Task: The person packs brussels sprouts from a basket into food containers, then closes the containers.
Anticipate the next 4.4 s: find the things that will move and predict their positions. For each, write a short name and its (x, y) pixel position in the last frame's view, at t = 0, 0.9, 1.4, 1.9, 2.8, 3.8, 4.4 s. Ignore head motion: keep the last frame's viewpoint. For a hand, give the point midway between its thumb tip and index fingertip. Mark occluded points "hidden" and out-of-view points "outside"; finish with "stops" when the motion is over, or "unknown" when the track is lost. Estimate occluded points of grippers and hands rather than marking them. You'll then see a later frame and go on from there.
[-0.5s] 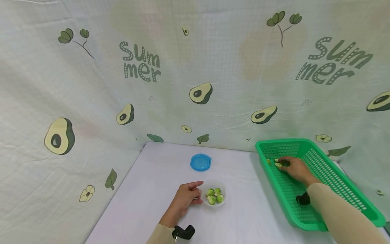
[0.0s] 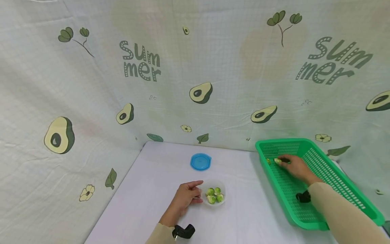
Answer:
brussels sprout: (278, 161) (278, 159) (279, 156) (279, 155) (269, 158) (256, 166) (238, 178)
right hand: (282, 163) (282, 160) (284, 157) (284, 156) (275, 160) (261, 169) (241, 180)

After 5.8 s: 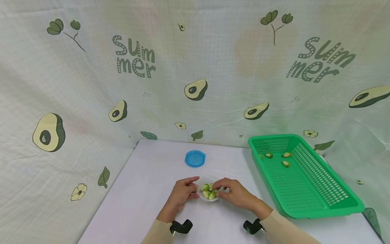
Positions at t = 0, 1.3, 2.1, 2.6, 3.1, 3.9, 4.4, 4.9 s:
right hand: (216, 194) (215, 190) (222, 181) (235, 169) (256, 154) (276, 150) (287, 152) (289, 158)

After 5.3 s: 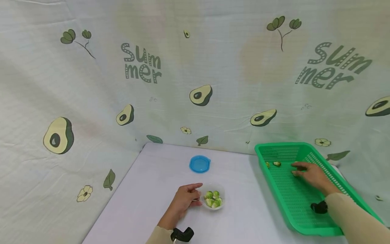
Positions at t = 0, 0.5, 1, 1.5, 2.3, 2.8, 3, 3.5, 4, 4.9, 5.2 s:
brussels sprout: (295, 173) (296, 173) (292, 174) (287, 174) (280, 166) (278, 164) (277, 164) (277, 163) (274, 162) (264, 162) (258, 164)
right hand: (297, 171) (299, 173) (297, 175) (291, 176) (284, 169) (282, 167) (281, 166) (281, 165) (278, 163) (269, 164) (263, 165)

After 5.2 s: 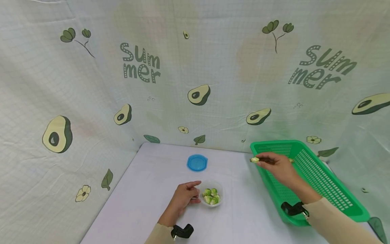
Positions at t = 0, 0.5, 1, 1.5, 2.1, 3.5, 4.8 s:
brussels sprout: (255, 160) (248, 165) (230, 177) (212, 188) (208, 191) (207, 192) hidden
right hand: (260, 162) (252, 167) (234, 180) (214, 191) (210, 194) (213, 190) (253, 163)

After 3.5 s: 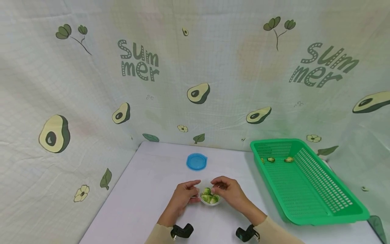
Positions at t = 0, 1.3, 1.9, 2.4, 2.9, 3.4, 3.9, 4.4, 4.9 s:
right hand: (213, 189) (253, 162) (273, 150) (269, 155) (266, 158) (270, 162) stops

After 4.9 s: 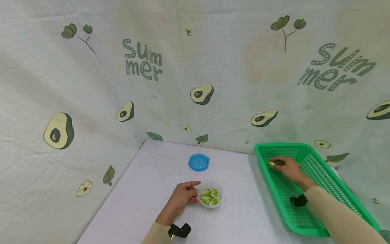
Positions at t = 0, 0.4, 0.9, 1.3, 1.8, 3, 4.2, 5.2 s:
brussels sprout: (272, 164) (273, 163) (275, 162) (275, 162) (273, 162) (251, 168) (220, 186) (214, 189)
right hand: (274, 165) (276, 164) (278, 163) (280, 163) (279, 163) (256, 172) (223, 189) (218, 191)

